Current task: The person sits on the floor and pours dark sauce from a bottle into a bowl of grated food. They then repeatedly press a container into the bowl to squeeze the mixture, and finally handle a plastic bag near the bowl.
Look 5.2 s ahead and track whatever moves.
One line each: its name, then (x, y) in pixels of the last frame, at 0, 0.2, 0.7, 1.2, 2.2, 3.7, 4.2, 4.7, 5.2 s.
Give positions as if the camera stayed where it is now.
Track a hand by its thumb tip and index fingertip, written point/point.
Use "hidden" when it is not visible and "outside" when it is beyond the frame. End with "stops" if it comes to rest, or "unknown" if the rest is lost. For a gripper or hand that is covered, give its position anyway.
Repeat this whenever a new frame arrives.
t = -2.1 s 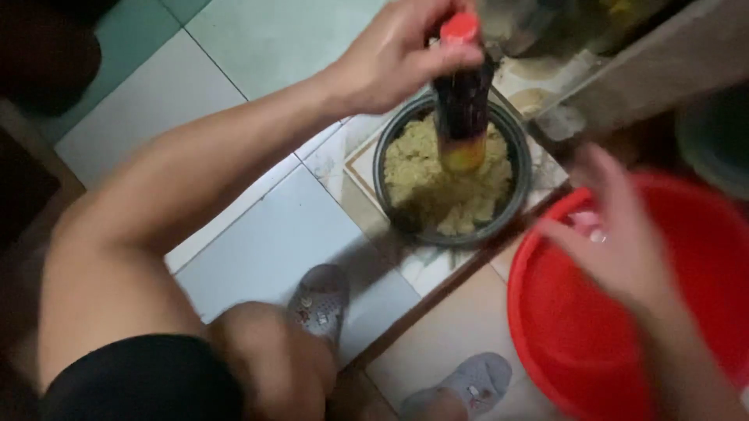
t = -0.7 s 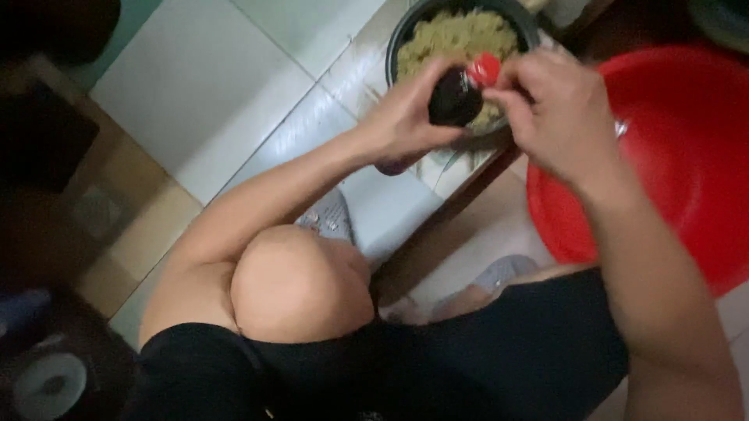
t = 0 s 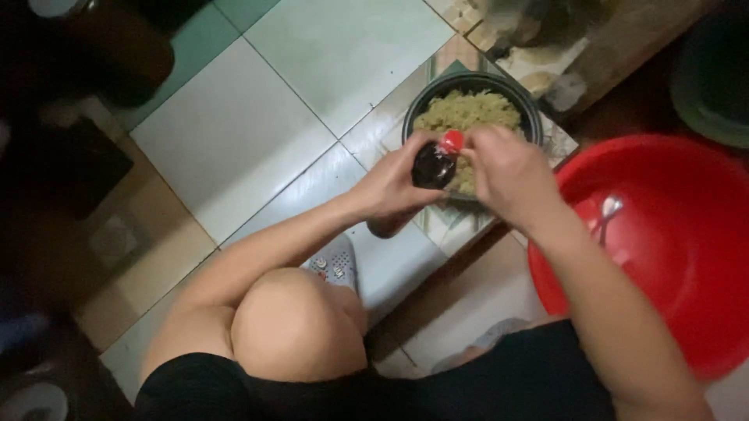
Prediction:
dark sauce bottle with red cap and yellow label: (428, 173) (425, 174) (444, 163) (449, 146) (449, 147) (455, 176) (450, 166) (458, 159) (449, 155)
clear plastic bottle seal with red strip: (444, 151) (440, 148) (455, 140) (465, 122) (466, 116) (538, 111) (521, 113) (504, 115) (499, 142)
left hand: (442, 193)/(440, 134) (442, 202)/(444, 140) (466, 181)/(448, 127) (468, 166)/(447, 108) (480, 153)/(454, 100) (464, 184)/(458, 137) (469, 179)/(457, 126) (465, 176)/(460, 107) (468, 169)/(459, 113)
right hand: (467, 152)/(470, 142) (467, 153)/(472, 146) (469, 148)/(475, 137) (471, 146)/(488, 128) (473, 144)/(475, 138) (578, 90)/(576, 82) (460, 156)/(469, 144) (475, 144)/(487, 134) (469, 140)/(480, 133)

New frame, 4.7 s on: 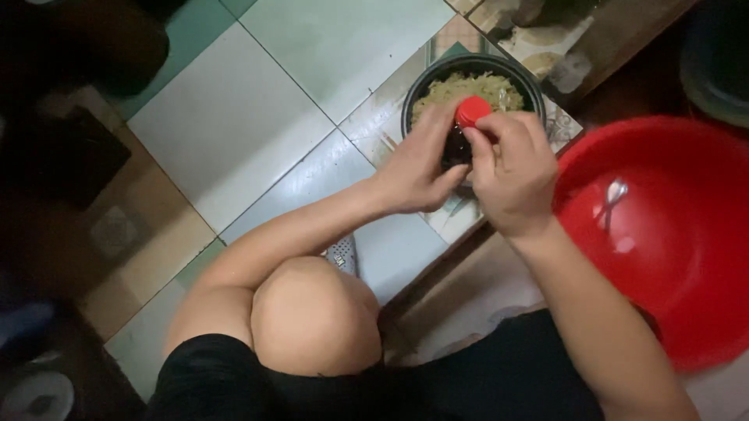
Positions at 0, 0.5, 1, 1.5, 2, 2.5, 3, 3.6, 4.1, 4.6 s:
dark sauce bottle with red cap and yellow label: (456, 147) (447, 143) (444, 144) (441, 133) (450, 142) (383, 145) (363, 164) (384, 203) (384, 203) (411, 213)
clear plastic bottle seal with red strip: (504, 99) (499, 129) (493, 124) (486, 120) (463, 122) (444, 123) (424, 136) (299, 373) outside hidden
left hand: (464, 164)/(458, 92) (467, 157)/(457, 99) (467, 153)/(451, 98) (463, 149)/(449, 90) (464, 152)/(452, 95) (402, 148)/(386, 114) (375, 164)/(347, 121) (388, 168)/(398, 140) outside outside
right hand: (474, 131)/(487, 121) (468, 127)/(480, 119) (468, 122)/(479, 115) (462, 123)/(473, 111) (464, 130)/(472, 127) (452, 127)/(455, 127) (452, 116)/(451, 114) (394, 161)/(388, 153) (397, 128)/(408, 132) (386, 151)/(389, 146)

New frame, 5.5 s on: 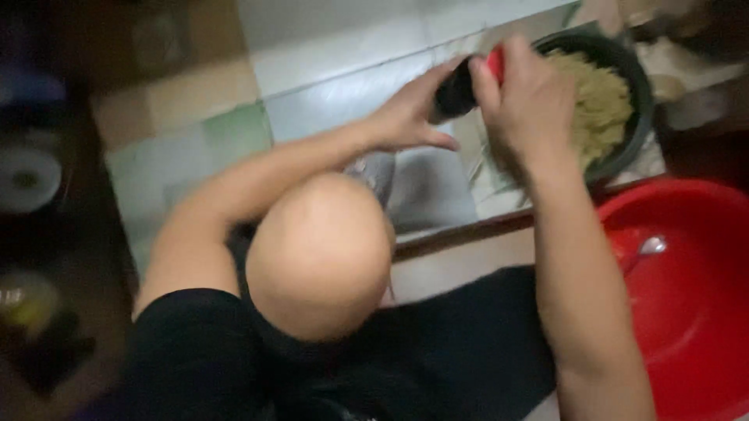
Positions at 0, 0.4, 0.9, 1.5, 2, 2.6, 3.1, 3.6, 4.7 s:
dark sauce bottle with red cap and yellow label: (456, 91) (539, 14) (600, 90) (653, 149) (656, 105) outside (694, 78) (659, 89) (641, 94)
left hand: (450, 145)/(454, 56) (515, 104)/(524, 53) (583, 58)/(583, 107) (571, 112)/(603, 72) (581, 107)/(624, 53) (576, 91)/(633, 26) (572, 111)/(610, 66) (565, 112)/(609, 70) (579, 119)/(627, 69)
right hand: (474, 60)/(501, 55) (594, 55)/(573, 55) (560, 145)/(583, 89) (562, 95)/(637, 64) (590, 81)/(641, 67) (580, 80)/(656, 39) (565, 94)/(630, 59) (564, 95)/(620, 67) (591, 98)/(639, 62)

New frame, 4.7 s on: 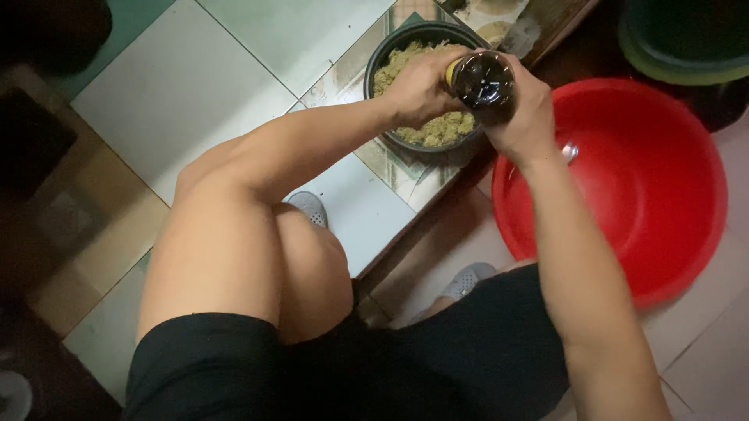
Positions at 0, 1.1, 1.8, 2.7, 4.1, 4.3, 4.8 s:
dark sauce bottle with red cap and yellow label: (477, 83) (477, 83) (477, 83) (476, 83) (474, 88) (467, 85) (466, 94)
left hand: (474, 109)/(481, 58) (472, 110)/(481, 61) (471, 107)/(478, 62) (471, 110)/(477, 64) (468, 114)/(478, 65) (466, 111)/(473, 66) (460, 116)/(466, 76)
right hand: (469, 91)/(483, 52) (470, 93)/(481, 57) (452, 100)/(480, 52) (457, 98)/(478, 56) (463, 95)/(476, 56) (460, 103)/(482, 52) (461, 110)/(475, 62)

